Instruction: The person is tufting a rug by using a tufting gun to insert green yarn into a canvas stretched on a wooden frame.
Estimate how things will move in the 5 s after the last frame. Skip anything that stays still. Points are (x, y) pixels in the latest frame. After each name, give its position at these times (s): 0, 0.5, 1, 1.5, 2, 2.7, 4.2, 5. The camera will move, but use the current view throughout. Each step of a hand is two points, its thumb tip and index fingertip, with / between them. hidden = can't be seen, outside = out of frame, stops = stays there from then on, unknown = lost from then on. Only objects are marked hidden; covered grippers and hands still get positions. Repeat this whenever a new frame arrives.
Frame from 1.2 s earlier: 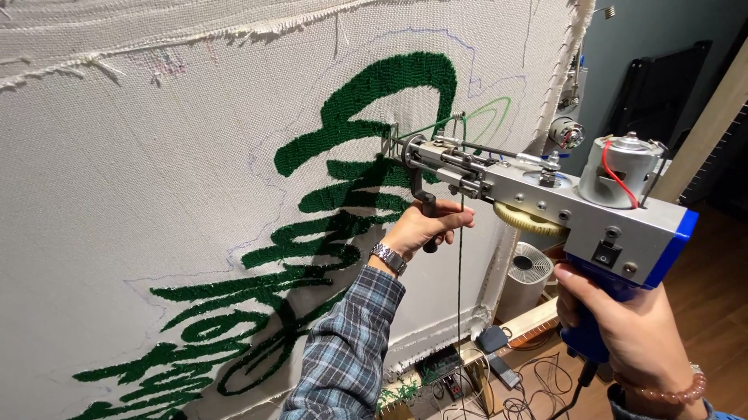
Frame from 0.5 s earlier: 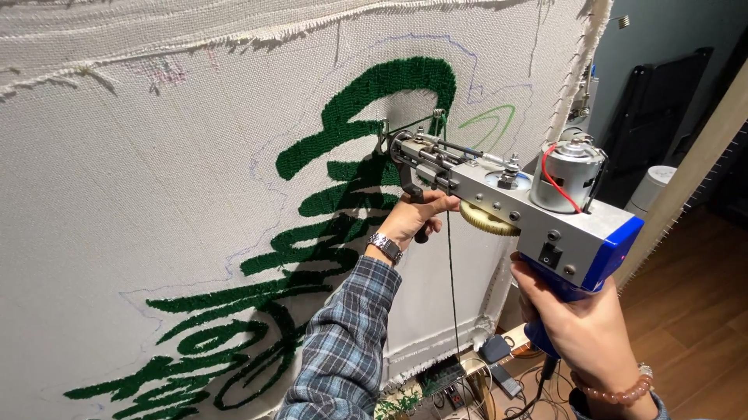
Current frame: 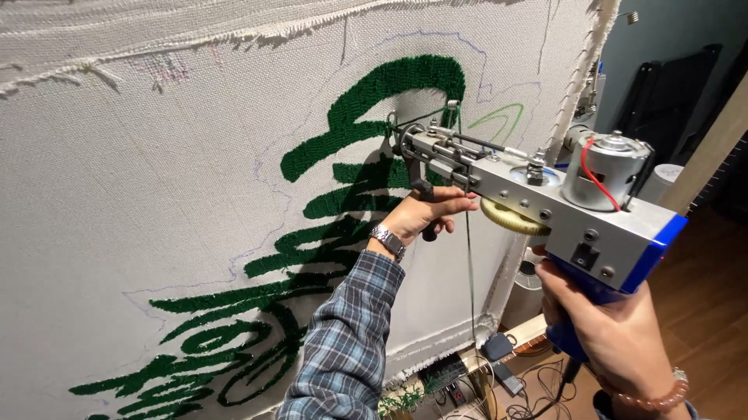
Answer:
silver and blue tufting gun: (559, 216) (635, 235) (618, 241) (601, 232) (570, 224) (550, 208) (651, 235) (600, 222)
left hand: (470, 205)/(475, 201) (500, 229)/(502, 234) (502, 244)/(502, 248) (492, 235)/(494, 240) (476, 213)/(481, 211) (467, 191)/(471, 189) (509, 233)/(518, 225) (493, 237)/(491, 238)
right hand: (543, 276)/(547, 263) (614, 299)/(609, 295) (609, 311)/(615, 314) (590, 296)/(599, 305) (554, 281)/(558, 260) (535, 268)/(539, 257) (634, 301)/(640, 309) (594, 289)/(599, 292)

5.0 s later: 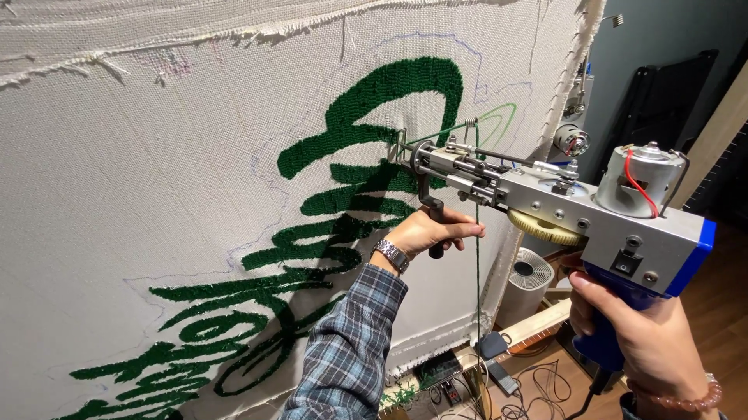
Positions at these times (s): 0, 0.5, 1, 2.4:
silver and blue tufting gun: (581, 215) (540, 204) (533, 197) (603, 224)
left hand: (480, 230)/(479, 232) (462, 206)/(467, 202) (455, 191)/(461, 191) (489, 233)/(498, 222)
right hand: (574, 278)/(579, 282) (528, 259)/(528, 249) (516, 252)/(520, 249) (592, 293)/(600, 303)

